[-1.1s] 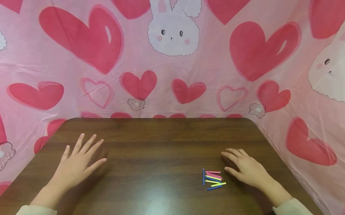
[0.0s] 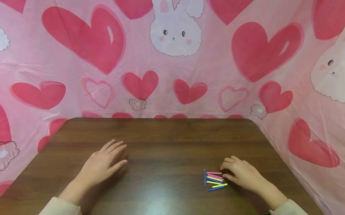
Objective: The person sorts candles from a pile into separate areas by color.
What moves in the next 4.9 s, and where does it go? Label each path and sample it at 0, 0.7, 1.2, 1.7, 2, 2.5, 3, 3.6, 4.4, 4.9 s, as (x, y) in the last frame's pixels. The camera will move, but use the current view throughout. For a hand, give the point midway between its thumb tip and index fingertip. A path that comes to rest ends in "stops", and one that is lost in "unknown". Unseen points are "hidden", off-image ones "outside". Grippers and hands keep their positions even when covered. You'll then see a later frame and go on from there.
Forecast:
pink candle: (215, 173) (215, 173) (214, 173) (215, 172) (214, 172) (213, 169) (212, 164) (211, 157) (204, 149) (204, 145)
left hand: (125, 155) (142, 156) (153, 158) (162, 160) (168, 161) (180, 165) (190, 165) (201, 169) (210, 176) (212, 178)
right hand: (223, 177) (222, 177) (222, 177) (222, 176) (222, 175) (221, 172) (219, 168) (218, 160) (211, 151) (210, 147)

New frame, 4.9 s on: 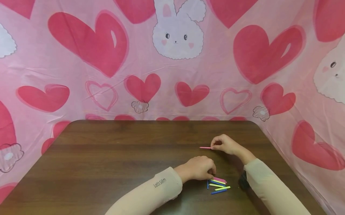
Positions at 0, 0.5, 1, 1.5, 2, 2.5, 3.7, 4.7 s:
pink candle: (219, 179) (218, 178) (219, 178) (219, 179) (219, 179) (219, 179) (204, 161) (205, 149)
left hand: (215, 180) (213, 180) (213, 180) (213, 180) (212, 180) (212, 180) (197, 162) (198, 152)
right hand: (212, 149) (211, 150) (211, 151) (212, 151) (222, 155) (232, 161) (230, 179) (228, 186)

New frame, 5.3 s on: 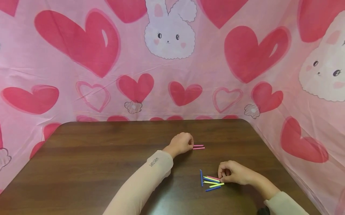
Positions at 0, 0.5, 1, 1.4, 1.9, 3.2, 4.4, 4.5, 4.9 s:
pink candle: (214, 178) (214, 178) (214, 178) (215, 178) (216, 178) (217, 168) (207, 156) (206, 155) (203, 152)
left hand: (191, 148) (193, 147) (193, 149) (193, 149) (192, 148) (197, 161) (204, 193) (205, 195) (207, 197)
right hand: (221, 182) (223, 182) (223, 182) (224, 182) (225, 182) (225, 171) (213, 159) (212, 158) (209, 154)

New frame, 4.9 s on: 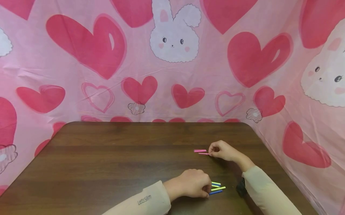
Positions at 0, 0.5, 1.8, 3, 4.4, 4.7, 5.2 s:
blue candle: (215, 193) (215, 192) (217, 194) (207, 191) (178, 177) (177, 172) (175, 163)
left hand: (208, 199) (209, 198) (208, 198) (197, 193) (169, 180) (168, 176) (167, 167)
right hand: (210, 156) (208, 155) (215, 156) (223, 164) (211, 173) (207, 175) (204, 179)

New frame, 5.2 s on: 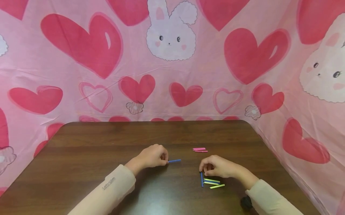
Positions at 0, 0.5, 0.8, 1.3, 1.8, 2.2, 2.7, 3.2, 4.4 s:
blue candle: (174, 161) (173, 154) (174, 151) stops
blue candle: (202, 179) (202, 178) (202, 178) (201, 179) (198, 177) (198, 177) (199, 176) (202, 175) (200, 158)
left hand: (166, 165) (166, 157) (166, 155) (168, 153) (168, 153) (168, 153) (166, 151) (168, 153) (187, 178)
right hand: (203, 176) (202, 177) (202, 176) (202, 177) (202, 177) (203, 177) (205, 177) (208, 176) (205, 159)

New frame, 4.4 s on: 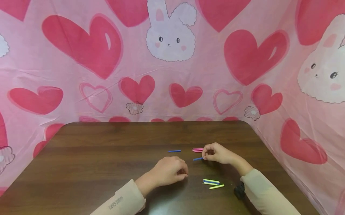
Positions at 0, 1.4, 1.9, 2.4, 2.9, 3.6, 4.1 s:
blue candle: (199, 159) (188, 149) (183, 147) (179, 147) (177, 148) (176, 148) (174, 149)
left hand: (186, 178) (202, 184) (202, 184) (202, 185) (201, 185) (197, 185) (196, 185)
right hand: (204, 160) (193, 150) (188, 149) (183, 149) (181, 149) (180, 150) (178, 150)

